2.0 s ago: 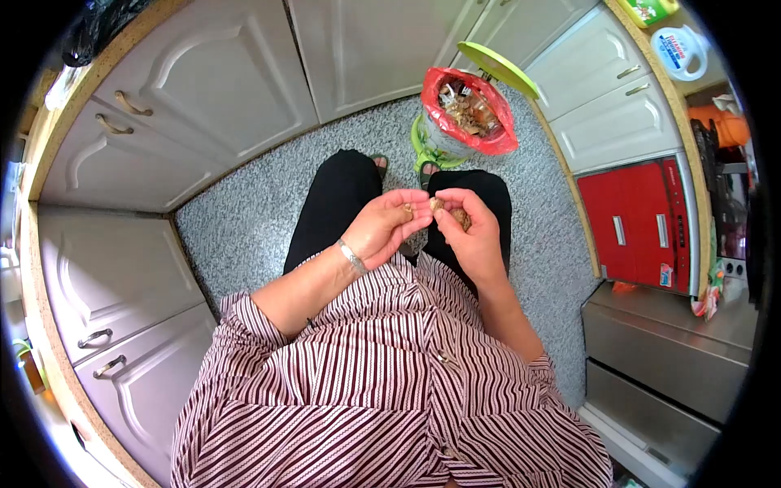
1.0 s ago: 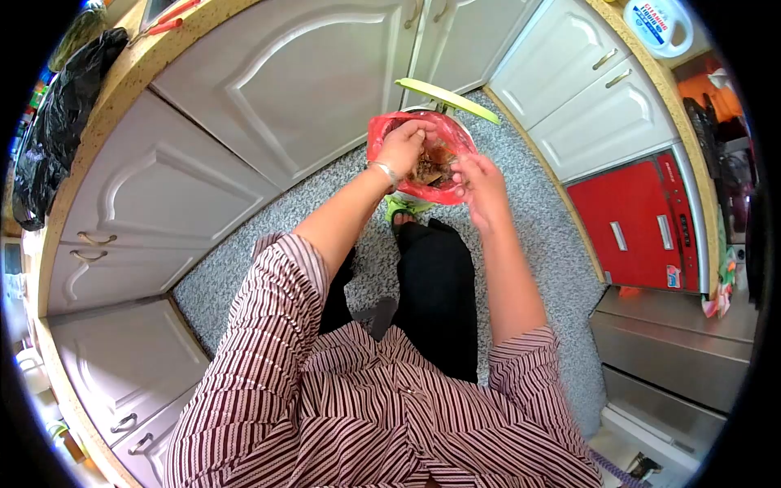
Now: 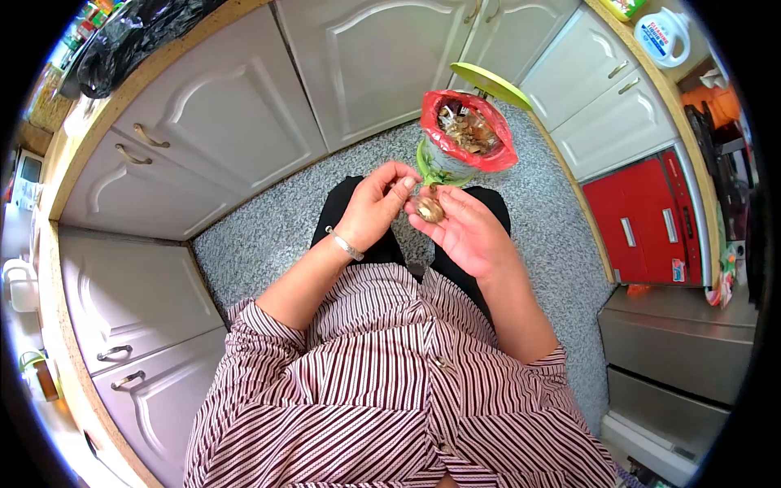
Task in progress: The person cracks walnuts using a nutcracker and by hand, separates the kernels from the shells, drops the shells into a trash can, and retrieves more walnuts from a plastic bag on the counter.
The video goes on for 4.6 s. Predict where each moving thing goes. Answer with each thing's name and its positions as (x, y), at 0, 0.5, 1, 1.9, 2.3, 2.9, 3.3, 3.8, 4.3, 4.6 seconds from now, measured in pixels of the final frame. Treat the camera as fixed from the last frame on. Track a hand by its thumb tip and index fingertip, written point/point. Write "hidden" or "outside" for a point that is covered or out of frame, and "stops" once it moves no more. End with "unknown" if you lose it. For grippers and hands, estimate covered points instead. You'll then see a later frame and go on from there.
cracked walnut: (430, 209) (428, 221) (424, 219) (406, 245) (403, 234) (399, 225) (397, 225) (400, 227) (414, 239) (418, 238)
walnut shell piece: hidden hidden hidden hidden hidden (425, 245) (420, 240) (427, 229) (424, 234) (422, 237)
left hand: (412, 181)/(417, 179) (415, 221)/(421, 199) (412, 228)/(416, 206) (395, 228)/(408, 228) (388, 218)/(407, 220) (385, 213)/(404, 207) (382, 215)/(400, 212) (385, 219)/(404, 214) (403, 227)/(417, 224) (407, 231)/(420, 226)
right hand: (447, 194)/(428, 191) (447, 198)/(421, 199) (447, 206)/(422, 205) (421, 256)/(403, 236) (420, 245)/(412, 237) (410, 248)/(404, 229) (420, 249)/(409, 229) (435, 227)/(425, 217) (432, 232)/(419, 233) (426, 233)/(417, 238)

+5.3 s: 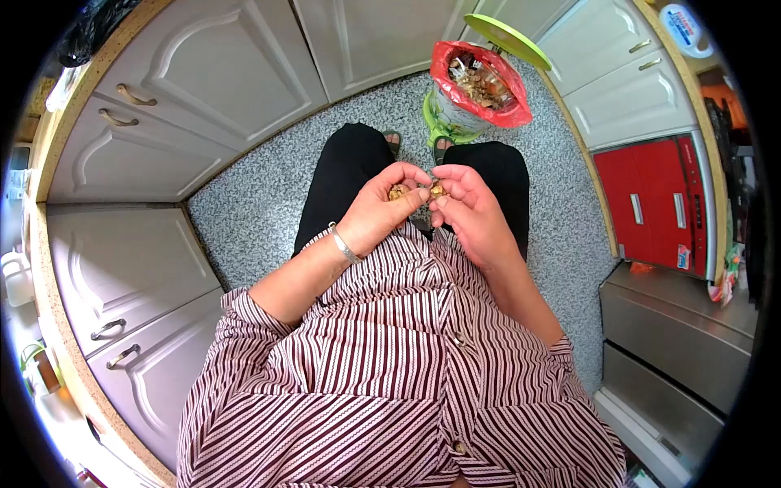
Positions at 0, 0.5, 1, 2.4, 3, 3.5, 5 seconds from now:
cracked walnut: (398, 192) (398, 196) (394, 196) (397, 182) (410, 164) (406, 162) (369, 99)
walnut shell piece: (437, 190) (436, 195) (432, 197) (502, 107) hidden hidden hidden
left hand: (426, 191)/(428, 182) (426, 200)/(424, 190) (416, 196)/(424, 190) (392, 160)/(407, 174) (400, 156)/(418, 150) (392, 158)/(401, 150) (357, 90)/(370, 93)
right hand: (440, 196)/(432, 175) (429, 208)/(422, 181) (430, 210)/(424, 182) (508, 89)/(502, 90) (463, 137)/(449, 127) (434, 160)/(419, 143) (402, 208)/(401, 208)

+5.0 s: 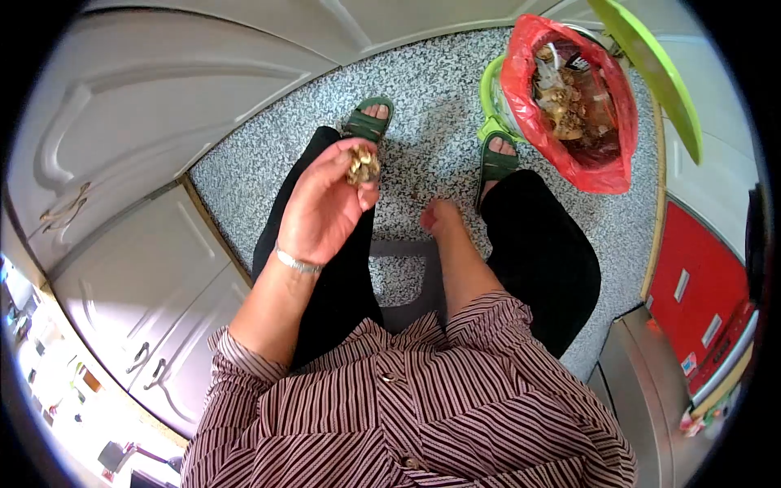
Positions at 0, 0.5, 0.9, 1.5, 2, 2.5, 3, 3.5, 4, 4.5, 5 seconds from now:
cracked walnut: (362, 166) (375, 180) (382, 185) (407, 222) (370, 311) (362, 364) (352, 357) (358, 343) (361, 355) (365, 360) (358, 359)
left hand: (340, 153)/(370, 146) (361, 166)/(381, 171) (365, 164)/(386, 172) (395, 216)/(417, 201) (350, 310)/(383, 293) (349, 369)/(366, 353) (354, 360)/(372, 341) (358, 350)/(370, 337) (352, 350)/(363, 345) (356, 347)/(363, 351) (353, 351)/(368, 353)
right hand: (431, 199)/(430, 200) (413, 186)/(412, 188) (425, 177)/(425, 179) (553, 114)/(560, 106) (501, 258)/(492, 240) (376, 373)/(374, 362) (372, 374)/(365, 369) (374, 354)/(374, 344) (364, 363)/(369, 348) (376, 367)/(374, 362) (389, 367)/(380, 360)

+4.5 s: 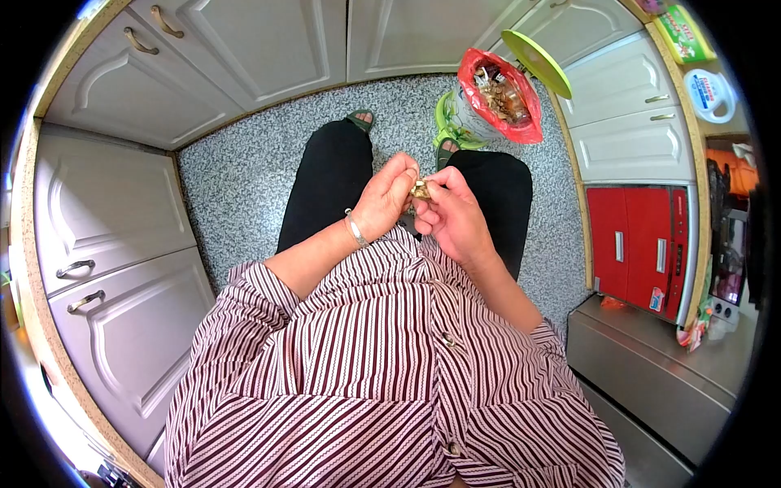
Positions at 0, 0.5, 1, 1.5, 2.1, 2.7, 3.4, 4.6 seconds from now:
walnut shell fragments: hidden (434, 185) hidden hidden (436, 184) (442, 201) (448, 200) hidden
left hand: (414, 171)/(418, 180) (415, 168)/(423, 178) (422, 182)/(422, 185) (421, 181)/(420, 189) (408, 189)/(423, 187) (408, 177)/(420, 174) (416, 179)/(431, 182) (409, 174)/(430, 168)
right hand: (434, 185)/(430, 184) (446, 178)/(437, 176) (433, 182)/(427, 179) (430, 183)/(428, 180) (445, 176)/(433, 178) (417, 200)/(425, 186) (426, 194)/(430, 192) (439, 187)/(438, 179)

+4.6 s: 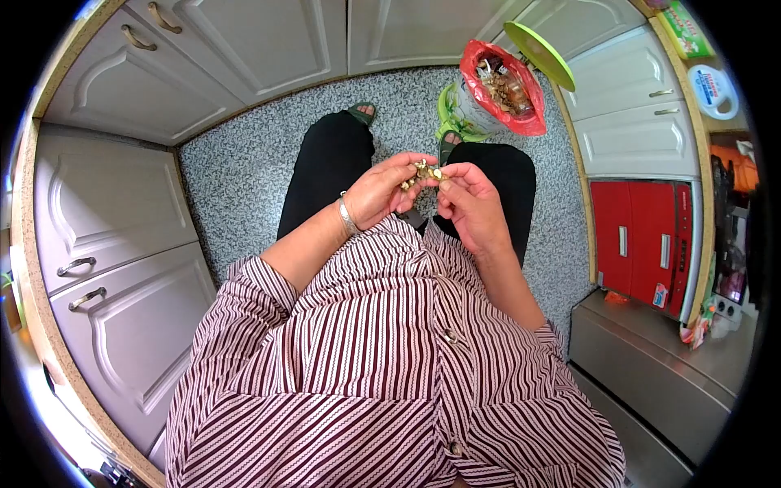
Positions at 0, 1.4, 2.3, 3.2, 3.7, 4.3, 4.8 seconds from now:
left hand: (413, 167)/(434, 160) (422, 183)/(428, 175) (424, 176)/(424, 175) (427, 186)/(425, 179) (425, 178)/(432, 178) stops
right hand: (444, 180)/(443, 172) (428, 193)/(430, 177) (442, 177)/(434, 174) (432, 182)/(431, 178) stops

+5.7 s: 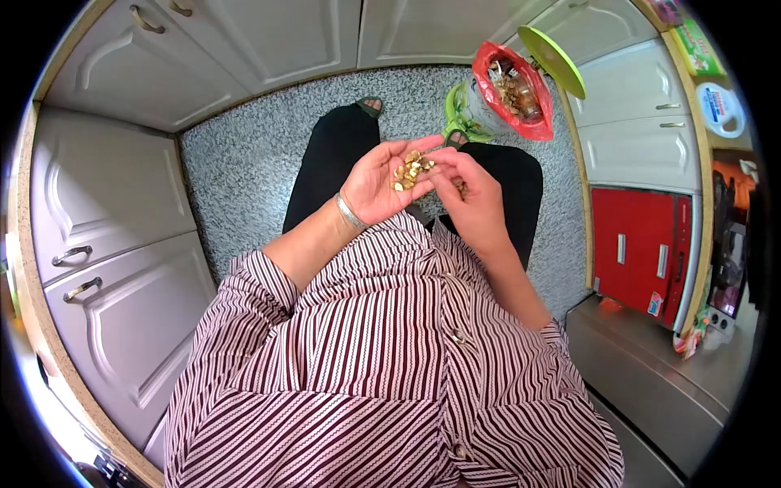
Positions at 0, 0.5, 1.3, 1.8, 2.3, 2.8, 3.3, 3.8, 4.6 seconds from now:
cracked walnut: (410, 171) (410, 175) (407, 173) (408, 176) (408, 175) (408, 177) (404, 191) (407, 177) hidden
walnut shell fragments: (461, 188) hidden hidden hidden hidden (454, 191) (494, 184) (534, 99) hidden
left hand: (403, 143)/(442, 142) (405, 146)/(442, 147) (397, 136)/(443, 126) (399, 138)/(445, 131) (393, 133)/(444, 128) (394, 136)/(446, 134) (404, 166)/(422, 169) (408, 154)/(423, 160) unknown
right hand: (436, 173)/(438, 161) (455, 170)/(451, 166) (453, 164)/(453, 161) (458, 160)/(457, 156) (443, 181)/(440, 173) (430, 183)/(433, 175) (492, 162)/(490, 158) (538, 90)/(537, 88) (510, 146)/(514, 142)

